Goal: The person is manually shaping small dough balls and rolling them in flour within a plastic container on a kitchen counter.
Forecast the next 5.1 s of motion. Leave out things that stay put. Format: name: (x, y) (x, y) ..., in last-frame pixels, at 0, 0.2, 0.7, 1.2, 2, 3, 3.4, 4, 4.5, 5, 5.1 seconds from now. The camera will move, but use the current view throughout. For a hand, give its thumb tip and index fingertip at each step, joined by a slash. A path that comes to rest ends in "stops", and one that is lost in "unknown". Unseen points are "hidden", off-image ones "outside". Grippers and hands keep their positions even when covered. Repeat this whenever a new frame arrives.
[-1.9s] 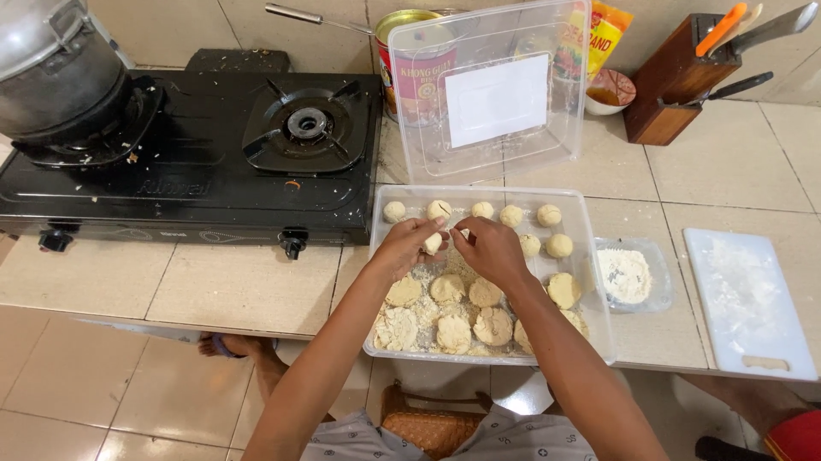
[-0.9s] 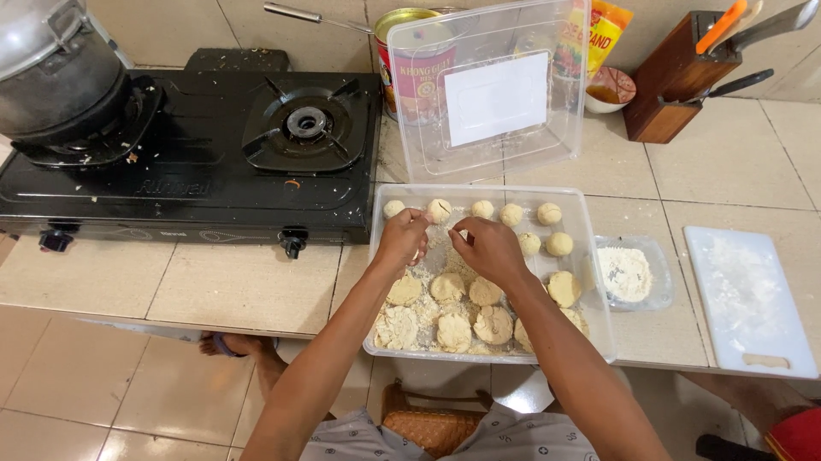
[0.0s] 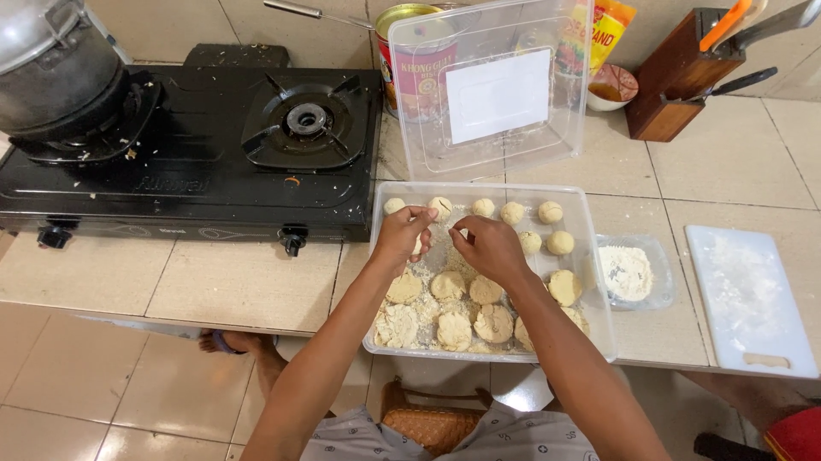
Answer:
pale dough ball: (417, 243) (415, 249) (417, 234) (415, 247) (419, 241) (418, 238) (424, 218) (425, 237) (441, 236) (449, 231) (449, 233)
left hand: (434, 210)/(431, 215) (434, 211)/(432, 218) (430, 211)/(428, 212) (431, 209)/(429, 218) (431, 216)/(428, 218) (427, 206)/(427, 214) (437, 193)/(435, 204) (437, 209)/(439, 212) (432, 201)/(437, 199) (449, 204)/(452, 212) (458, 213)/(454, 222)
right hand: (454, 233)/(456, 231) (453, 234)/(456, 231) (453, 233)/(456, 232) (453, 235)/(455, 232) (454, 233)/(456, 232) (453, 233)/(456, 232) (453, 232)/(457, 230) (454, 232)/(458, 228) (435, 258)/(435, 221) (437, 246)/(449, 216) (437, 247)/(448, 216)

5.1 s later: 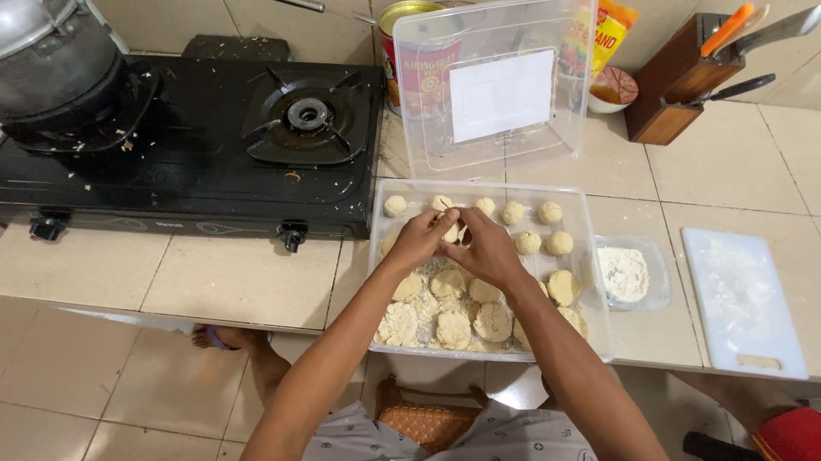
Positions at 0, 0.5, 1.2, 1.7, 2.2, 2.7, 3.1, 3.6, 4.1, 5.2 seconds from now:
pale dough ball: (450, 232) (448, 232) (458, 237) (471, 231) (469, 234) (463, 233) (465, 234) (465, 237) (463, 237) hidden
left hand: (460, 212)/(455, 221) (473, 235)/(456, 236) (458, 213)/(463, 233) (436, 198)/(446, 221) (424, 194)/(437, 216) (429, 196)/(439, 219) (430, 197)/(439, 219) (433, 199)/(441, 220) (434, 203)/(443, 221) (437, 206)/(441, 219)
right hand: (437, 245)/(449, 214) (436, 260)/(440, 210) (441, 249)/(443, 203) (446, 240)/(454, 225) (446, 238)/(461, 233) (450, 230)/(453, 230) (449, 250)/(461, 224) (449, 245)/(450, 226) (454, 242)/(446, 222) (444, 233)/(451, 237)

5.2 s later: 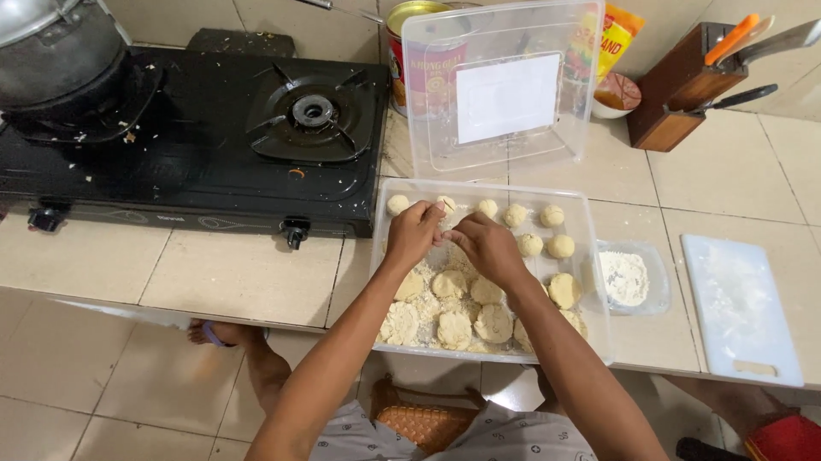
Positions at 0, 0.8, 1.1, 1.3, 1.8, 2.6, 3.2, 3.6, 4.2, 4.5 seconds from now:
right hand: (447, 233)/(453, 237) (454, 243)/(459, 221) (459, 242)/(464, 229) (452, 245)/(449, 232) (452, 229)/(457, 235) (446, 241)/(449, 226) (451, 256)/(450, 234) (450, 253)/(447, 237) (456, 252)/(455, 222) (453, 250)/(455, 234)

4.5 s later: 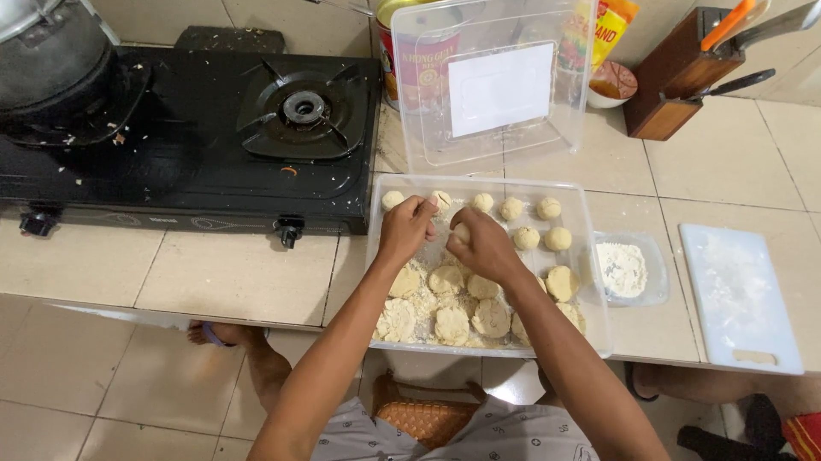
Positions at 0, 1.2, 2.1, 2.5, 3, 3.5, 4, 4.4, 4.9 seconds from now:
right hand: (449, 244)/(451, 229) (460, 229)/(458, 223) (452, 252)/(455, 225) (451, 245)/(448, 231) (448, 234)/(461, 242) (450, 242)/(451, 231) (446, 236)/(453, 228) (444, 249)/(448, 235) (444, 242)/(452, 237)

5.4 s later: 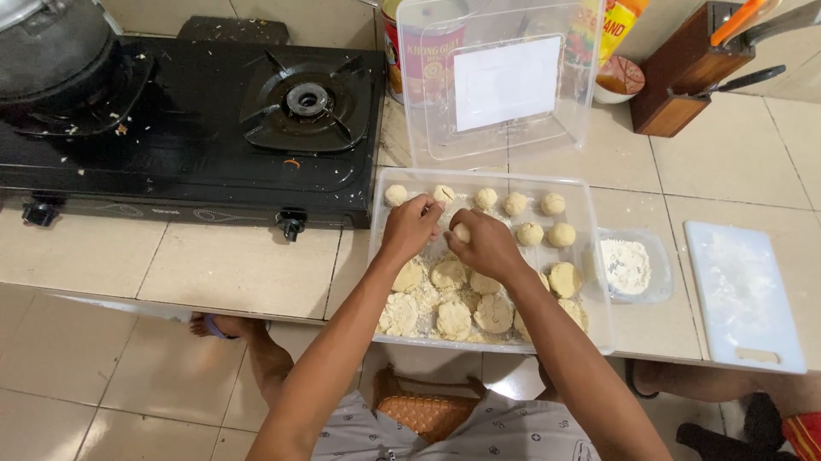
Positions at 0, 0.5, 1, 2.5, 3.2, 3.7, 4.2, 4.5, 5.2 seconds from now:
right hand: (448, 240)/(452, 229) (451, 221)/(466, 228) (453, 237)/(455, 227) (452, 228)/(454, 221) (445, 245)/(446, 226) (454, 226)/(465, 226) (445, 234)/(445, 214) (453, 233)/(461, 223) (457, 218)/(471, 233)

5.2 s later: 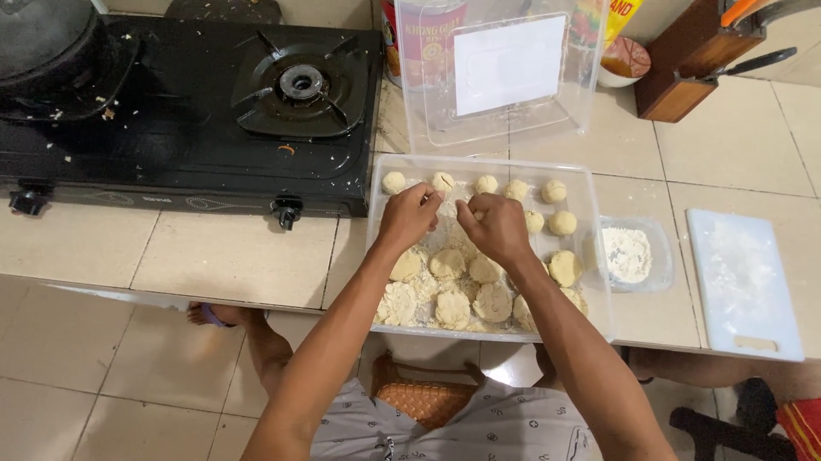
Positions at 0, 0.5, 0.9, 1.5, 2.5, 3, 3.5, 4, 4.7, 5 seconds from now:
right hand: (457, 206)/(471, 222) (449, 225)/(452, 209) (453, 220)/(452, 207) (452, 224)/(457, 219) (452, 230)/(457, 216) (454, 217)/(458, 210) (452, 232)/(459, 217) (453, 220)/(463, 201) (455, 220)/(459, 211) (455, 223)/(461, 197)

